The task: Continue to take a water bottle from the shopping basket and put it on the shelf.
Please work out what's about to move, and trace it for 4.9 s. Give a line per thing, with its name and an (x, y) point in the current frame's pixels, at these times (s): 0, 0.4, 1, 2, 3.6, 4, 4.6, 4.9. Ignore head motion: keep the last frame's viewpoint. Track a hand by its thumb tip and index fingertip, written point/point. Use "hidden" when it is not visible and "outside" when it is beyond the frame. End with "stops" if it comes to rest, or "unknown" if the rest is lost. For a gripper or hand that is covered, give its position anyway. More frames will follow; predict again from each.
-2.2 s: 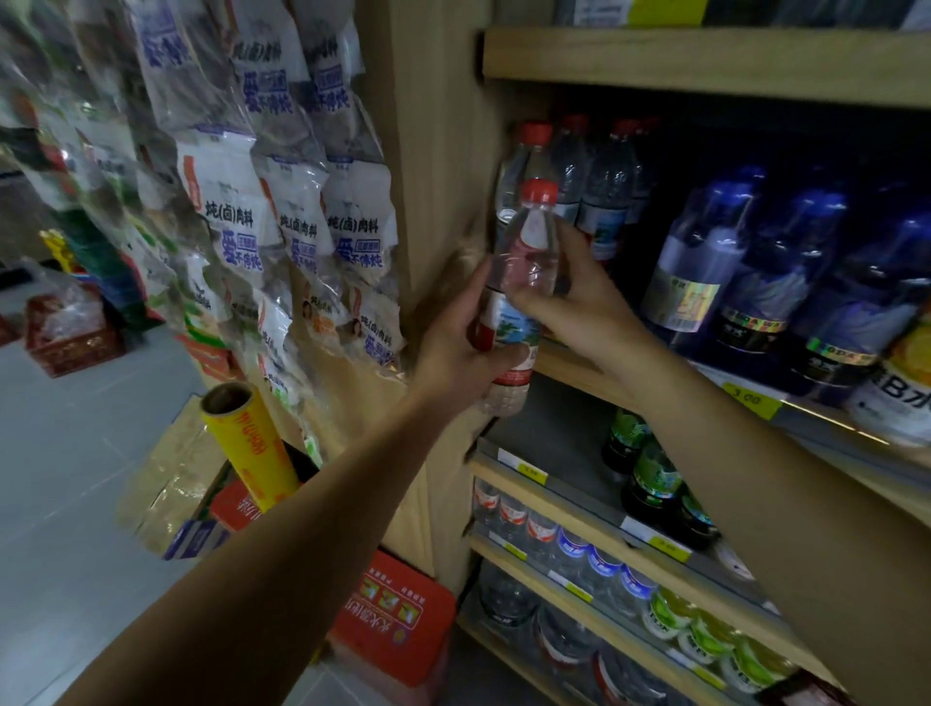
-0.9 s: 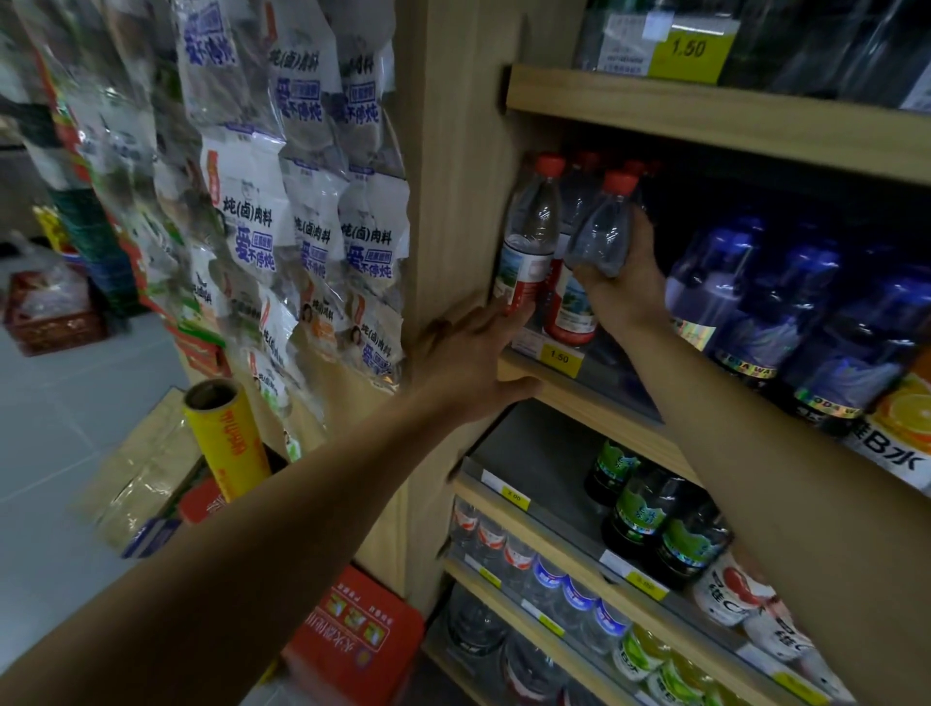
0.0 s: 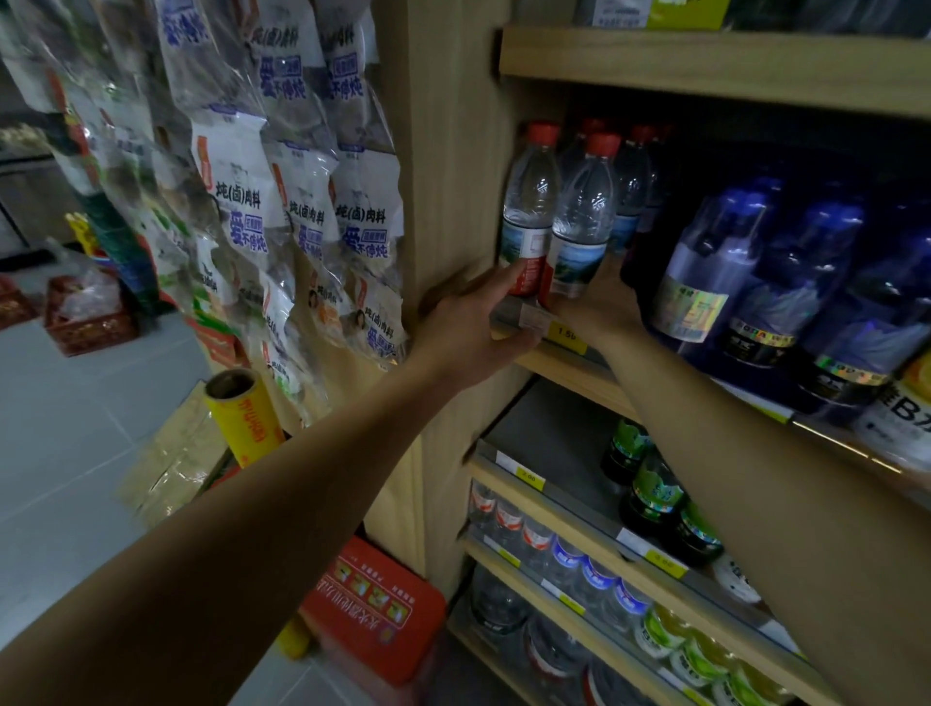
red-capped water bottle: (582, 223) (582, 248) stops
left hand: (540, 331)/(521, 258) (504, 399)/(489, 315) outside outside outside outside outside outside
right hand: (541, 287)/(596, 248) (547, 389)/(594, 326) outside outside outside outside outside outside

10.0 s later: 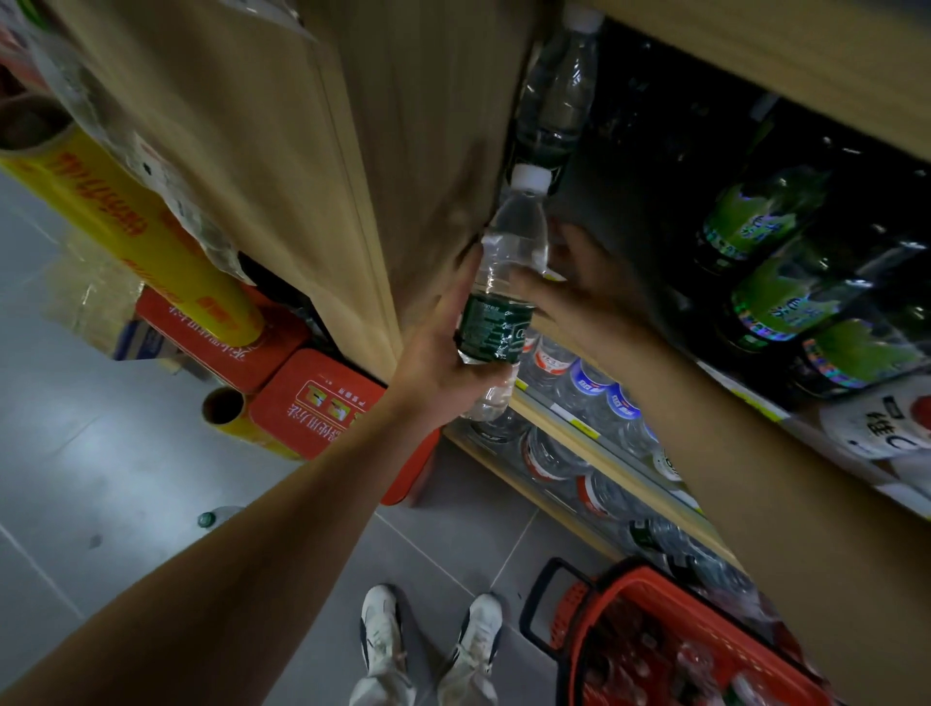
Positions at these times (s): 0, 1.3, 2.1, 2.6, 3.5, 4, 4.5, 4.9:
white-capped water bottle with green label: (502, 291) (625, 170) (608, 124) (589, 110) (576, 107) stops
left hand: (511, 368)/(475, 249) (536, 302)/(502, 223) (531, 281)/(501, 206) (523, 283)/(494, 215) (515, 288)/(487, 208) (515, 285)/(488, 207) (516, 291)/(494, 212) (528, 372)/(514, 282)
right hand: (502, 273)/(524, 230) (602, 191)/(688, 122) (563, 188)/(635, 148) (512, 203)/(621, 134) (530, 207)/(556, 78) (552, 193)/(584, 66) (548, 193)/(586, 80) (574, 307)/(611, 209)

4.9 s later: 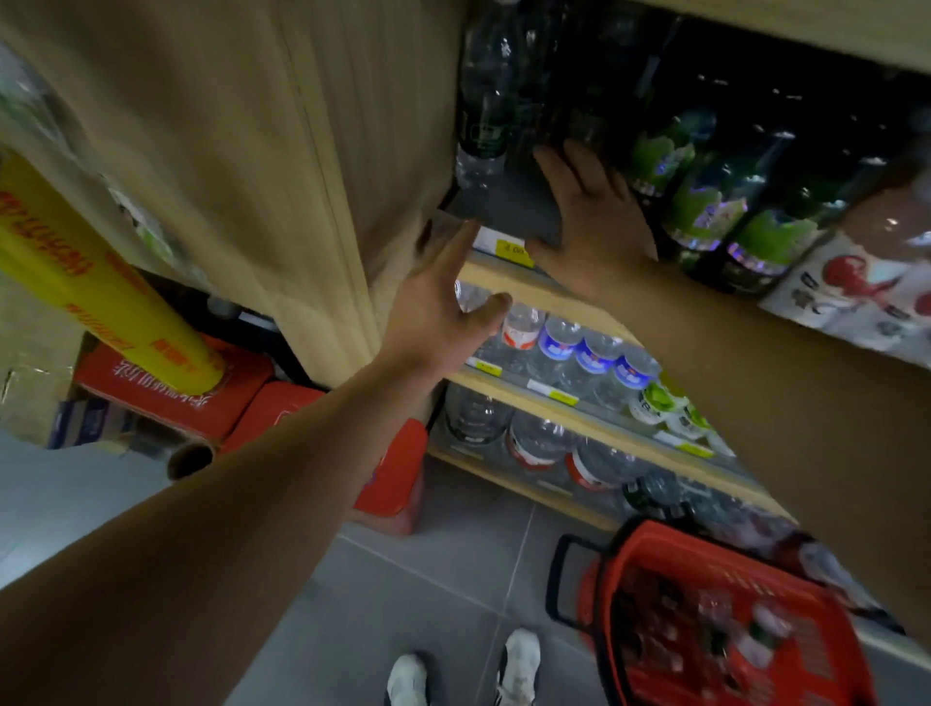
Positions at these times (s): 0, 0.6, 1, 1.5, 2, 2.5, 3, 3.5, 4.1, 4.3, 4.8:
white-capped water bottle with green label: hidden hidden hidden (686, 633) (686, 633) (666, 624) (763, 662) (747, 657) (819, 685) outside outside
white-capped water bottle with green label: hidden hidden (655, 655) (655, 655) (655, 655) (655, 655) (646, 653) (637, 651) (688, 645) (726, 664) outside
left hand: (511, 305)/(479, 235) (773, 609)/(734, 509) outside/(830, 625) (721, 675)/(712, 614) (637, 631)/(647, 600) (628, 627)/(628, 605) (707, 684)/(701, 649) (630, 661)/(651, 633) (690, 666)/(692, 606) (737, 700)/(722, 614) outside/(664, 624)
right hand: (534, 256)/(547, 162) (811, 634)/(838, 550) outside/(913, 681) outside/(808, 671) (686, 667)/(699, 631) (679, 654)/(685, 630) (733, 648)/(764, 644) (719, 644)/(749, 630) (773, 662)/(820, 643) (824, 681)/(872, 649) outside/(860, 649)

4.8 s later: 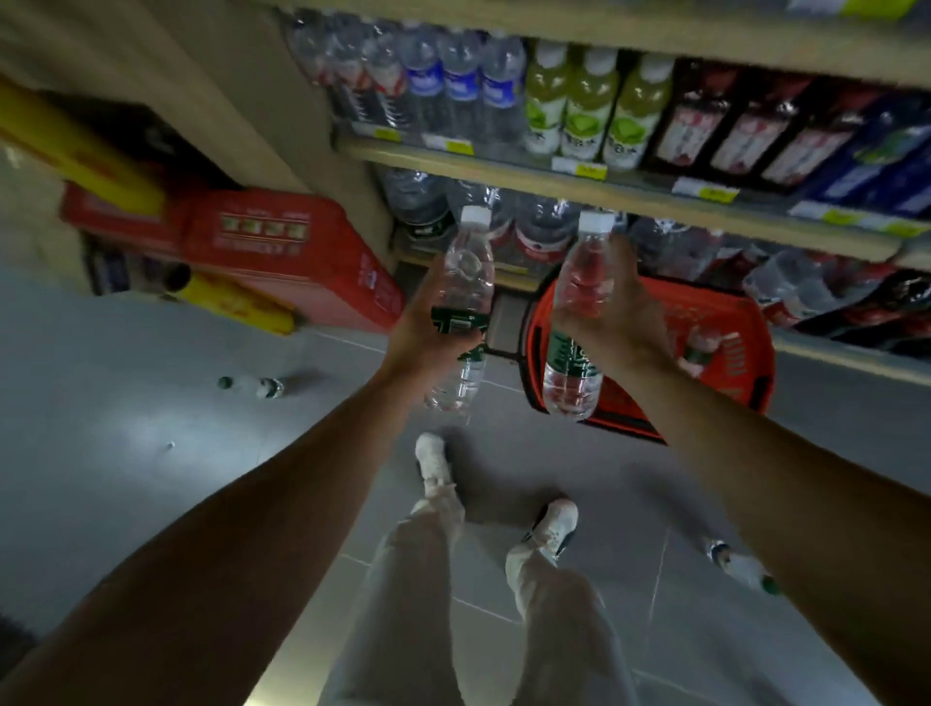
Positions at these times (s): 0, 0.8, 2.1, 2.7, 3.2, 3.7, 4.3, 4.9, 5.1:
white-capped water bottle with green label: (580, 317) outside outside outside outside outside outside outside outside
white-capped water bottle with green label: (461, 314) (47, 14) outside outside outside outside outside outside outside
left hand: (480, 338)/(449, 260) (134, 67)/outside outside outside outside outside outside outside outside
right hand: (547, 308)/(587, 236) outside outside outside outside outside outside outside outside

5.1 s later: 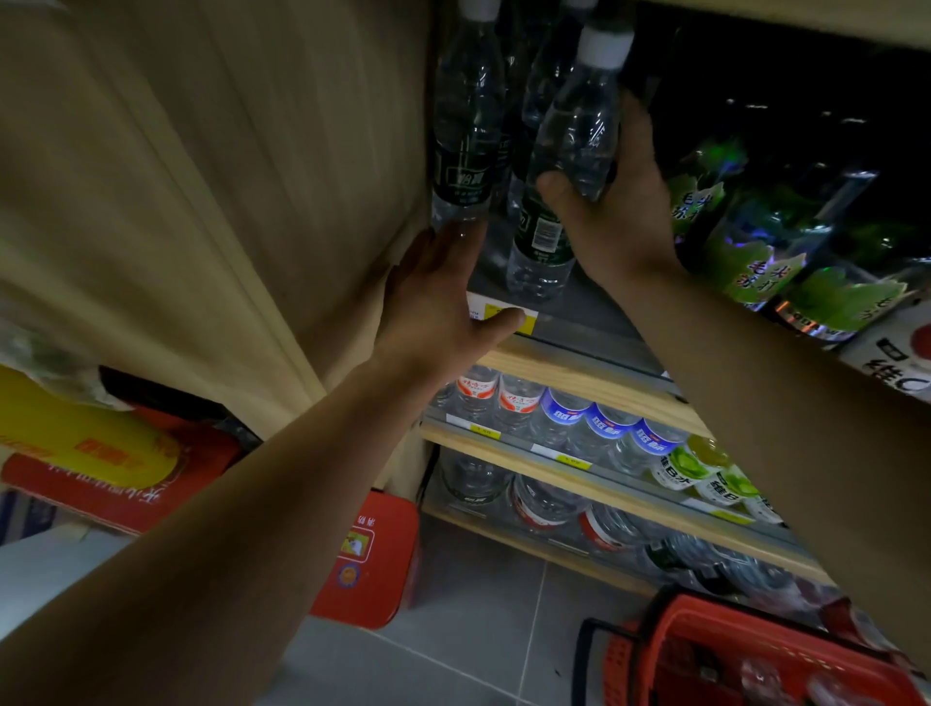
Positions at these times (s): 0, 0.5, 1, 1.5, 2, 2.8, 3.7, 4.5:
white-capped water bottle with green label: (567, 167) (553, 156) (532, 153) (549, 189) hidden hidden hidden hidden
left hand: (520, 311)/(474, 220) (515, 288)/(475, 194) (502, 292)/(457, 206) (564, 473)/(529, 366) outside outside outside/(780, 701) outside/(785, 705)
right hand: (543, 179)/(616, 87) (526, 230)/(597, 116) (517, 221)/(579, 105) (585, 468)/(630, 366) outside outside outside outside

